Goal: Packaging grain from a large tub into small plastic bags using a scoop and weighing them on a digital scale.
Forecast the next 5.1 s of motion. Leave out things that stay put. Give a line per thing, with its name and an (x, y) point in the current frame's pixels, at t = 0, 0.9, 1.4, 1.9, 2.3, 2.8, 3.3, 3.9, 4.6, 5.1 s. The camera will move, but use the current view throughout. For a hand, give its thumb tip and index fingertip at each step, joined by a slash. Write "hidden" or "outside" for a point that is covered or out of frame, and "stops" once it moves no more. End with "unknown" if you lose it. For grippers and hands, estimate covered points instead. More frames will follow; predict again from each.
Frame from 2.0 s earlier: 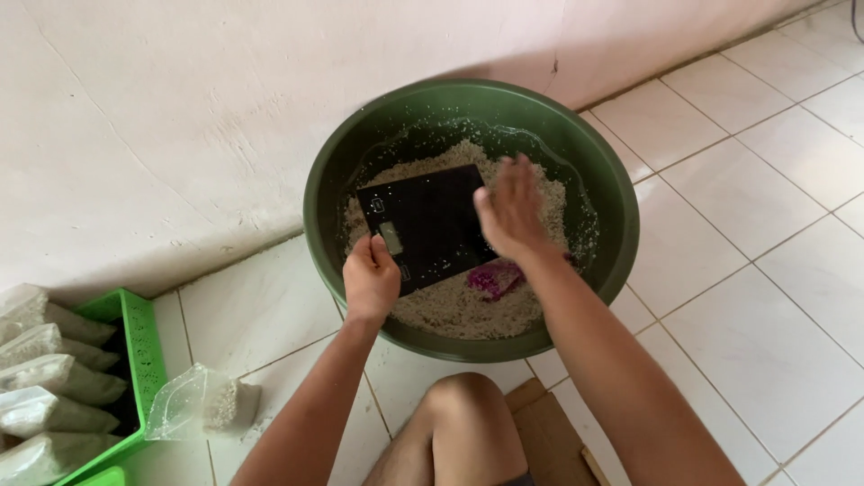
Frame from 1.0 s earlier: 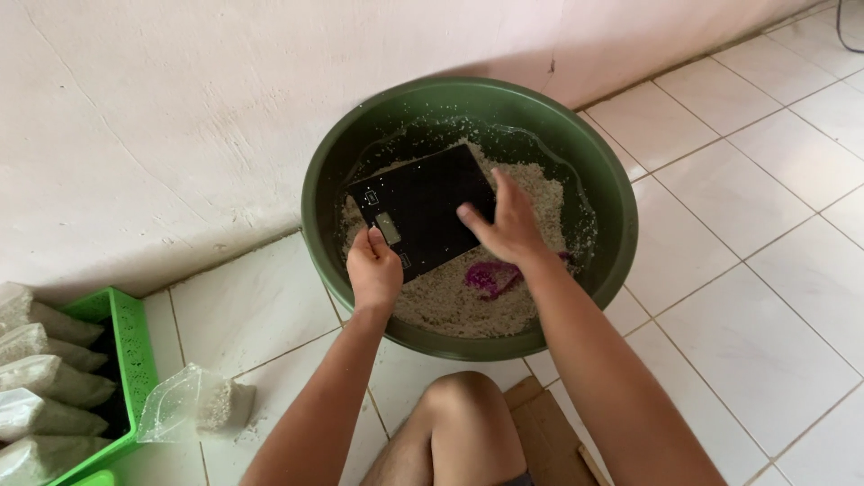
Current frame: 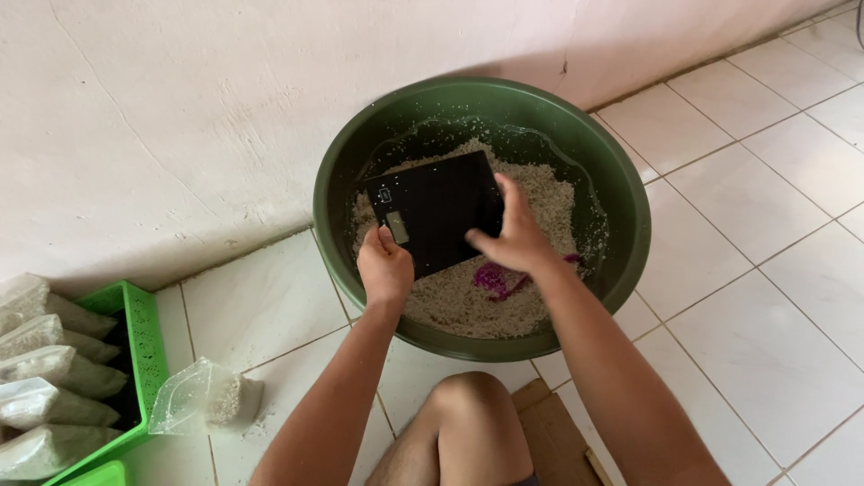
black digital scale: (437, 213) (461, 225) (470, 235) (478, 221) (484, 224) (489, 215) (495, 216) (495, 207) stops
left hand: (385, 231)/(375, 223) (396, 231)/(391, 225) (406, 232)/(403, 225) (530, 268)/(498, 205) (477, 234)/(448, 172) (453, 180)/(420, 144) (425, 177)/(382, 146) (446, 227)/(431, 220) (422, 206)/(419, 221) (418, 203)/(422, 220)
right hand: (467, 233)/(499, 172) (526, 181)/(532, 196) (521, 174)/(546, 176) (532, 180)/(523, 198) (537, 182)/(528, 199) (545, 177)/(536, 198) (553, 182)/(546, 203) (566, 175)/(553, 202) stops

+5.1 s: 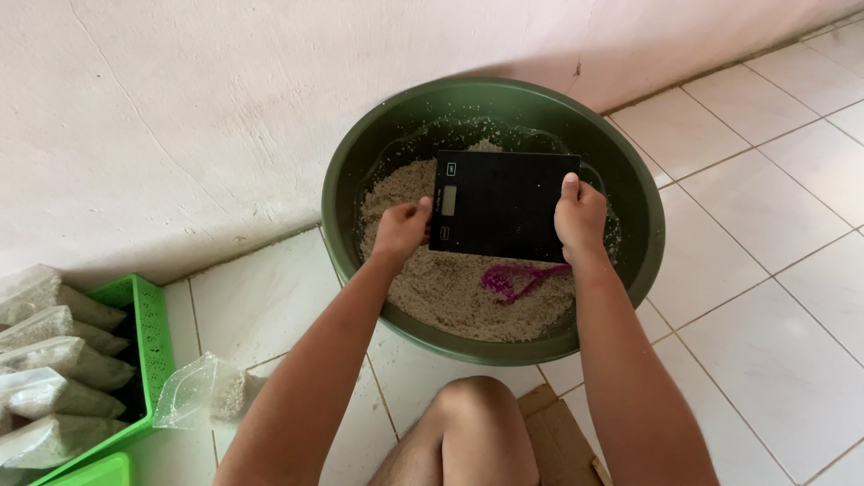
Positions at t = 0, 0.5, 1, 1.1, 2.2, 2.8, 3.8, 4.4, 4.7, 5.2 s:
black digital scale: (505, 205) (487, 251) (455, 205) (442, 198) (443, 195) (434, 190) (419, 231) (444, 231) (448, 232) (349, 263)
left hand: (428, 198)/(431, 216) (470, 217)/(443, 182) (424, 189)/(419, 210) (402, 182)/(408, 203) (400, 181)/(410, 196) (388, 176)/(398, 194) (376, 201)/(388, 228) (400, 207)/(417, 230) (394, 203)/(415, 227) (282, 242)/(316, 247)
right hand: (576, 175)/(562, 202) (518, 196)/(518, 213) (550, 178)/(563, 210) (526, 217)/(528, 197) (508, 224)/(503, 189) (503, 197)/(535, 189) (531, 179)/(536, 203) (485, 134)/(495, 85) (484, 149)/(508, 104) (421, 224)/(426, 208)

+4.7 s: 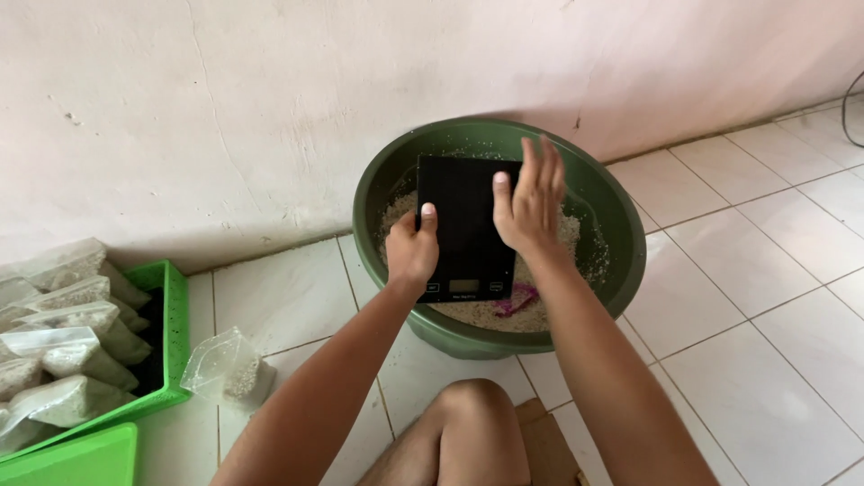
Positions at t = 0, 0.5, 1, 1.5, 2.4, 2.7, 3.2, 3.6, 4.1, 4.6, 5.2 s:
black digital scale: (467, 229) (388, 241) (312, 371) (327, 391) (335, 387) (320, 382) stops
left hand: (423, 204)/(436, 228) (331, 221)/(353, 233) (239, 355)/(260, 360) (280, 368)/(285, 385) (299, 366)/(288, 386) (373, 302)/(355, 268) (515, 174)/(505, 182) (476, 149)/(495, 169) (520, 183)/(511, 146) (186, 384)/(159, 369) (210, 379)/(211, 378)
right hand: (500, 170)/(522, 137) (446, 220)/(450, 210) (346, 338)/(352, 331) (361, 365)/(370, 360) (367, 368)/(374, 362) (395, 303)/(383, 292) (498, 173)/(495, 183) (512, 144)/(483, 159) (566, 153)/(515, 171) (364, 339)/(361, 327) (250, 330)/(247, 324)

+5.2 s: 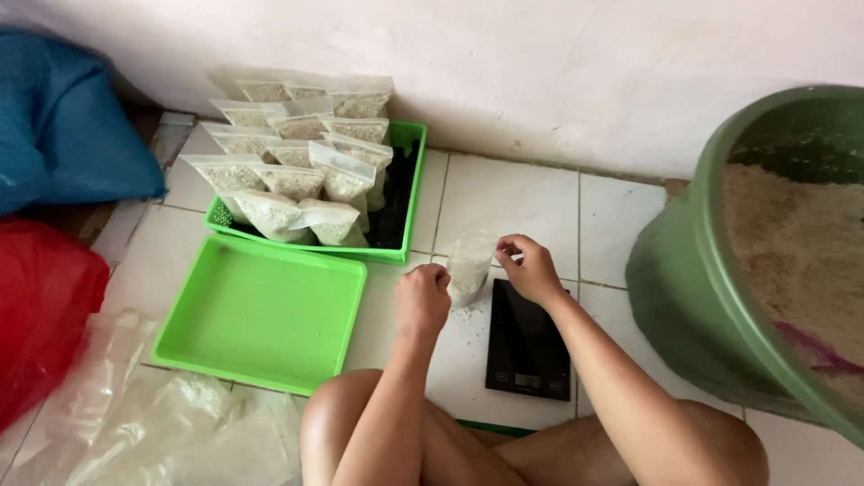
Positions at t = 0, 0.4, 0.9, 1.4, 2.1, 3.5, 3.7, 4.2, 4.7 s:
open clear plastic bag of grain: (468, 267) (520, 272) (559, 322) (560, 328) (561, 333) (550, 323) (545, 303) (541, 297) (539, 296)
left hand: (445, 281)/(445, 280) (482, 274)/(484, 275) (525, 316)/(530, 313) (520, 332)/(523, 320) (518, 334)/(520, 320) (523, 300)/(529, 297) (511, 289)/(519, 287) (510, 280)/(513, 285) (508, 281)/(513, 285)
right hand: (497, 256)/(496, 248) (554, 278)/(550, 263) (597, 331)/(600, 330) (588, 350)/(593, 325) (589, 356)/(592, 329) (569, 402)/(585, 350) stops

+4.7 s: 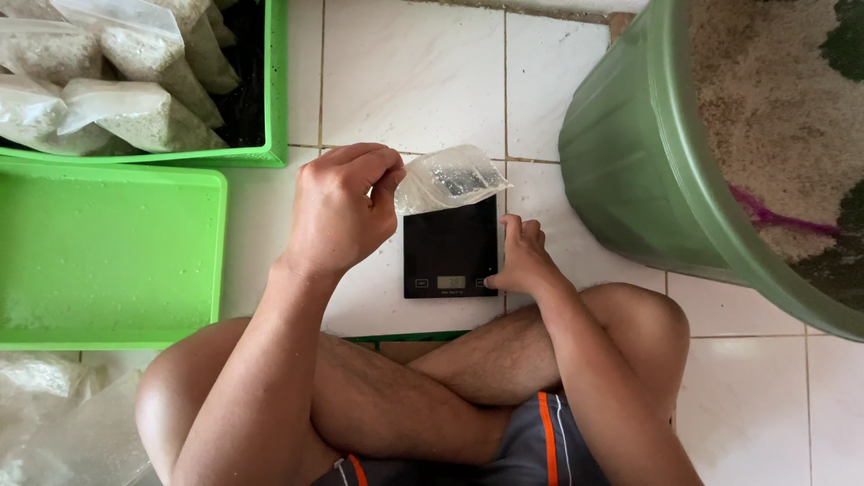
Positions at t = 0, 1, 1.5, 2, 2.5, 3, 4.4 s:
open clear plastic bag of grain: (445, 181) (485, 206) (481, 214) (479, 214) (479, 215) (466, 213) (466, 213)
purple plastic scoop: (767, 215) (767, 215) (767, 215) (767, 215) (767, 215) (767, 215) outside
left hand: (395, 167)/(401, 173) (435, 203)/(447, 197) (433, 221)/(438, 208) (425, 227)/(428, 210) (424, 231)/(426, 211) (380, 221)/(382, 189) (365, 206)/(359, 181)
right hand: (488, 282)/(506, 224) (516, 213)/(524, 220) (512, 230)/(520, 217) (514, 233)/(520, 213) (525, 236)/(529, 203) outside outside/(857, 132)

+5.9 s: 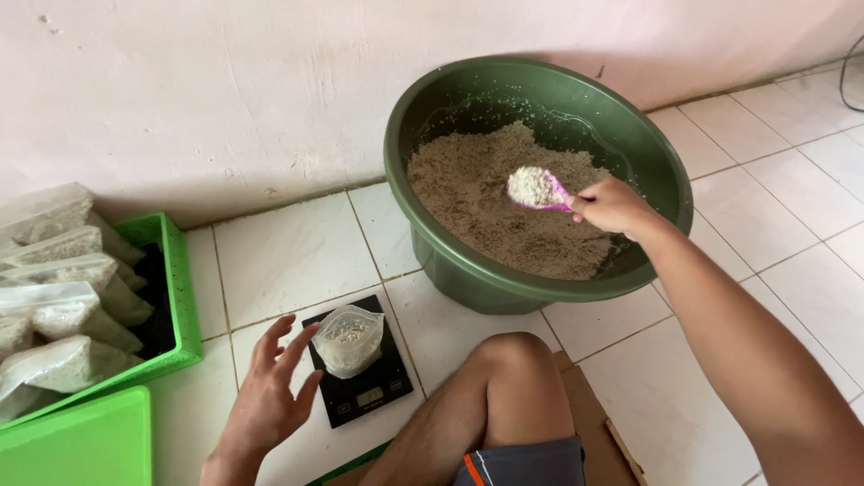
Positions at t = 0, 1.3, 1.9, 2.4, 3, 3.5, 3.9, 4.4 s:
purple plastic scoop: (551, 193) (367, 300) (362, 314) (405, 256) (509, 164) (492, 207) (504, 187) (508, 180)
left hand: (319, 375)/(316, 325) (327, 353)/(328, 334) (332, 335)/(328, 333) (295, 343)/(304, 314) (261, 361)/(253, 342) (270, 358)/(260, 339) (275, 361)/(265, 340) (278, 365)/(268, 342)
right hand: (573, 201)/(577, 220) (394, 295)/(404, 299) (381, 306)/(384, 308) (446, 249)/(432, 244) (546, 180)/(546, 185) (509, 208)/(513, 214) (528, 195)/(526, 201) (529, 189)/(529, 191)

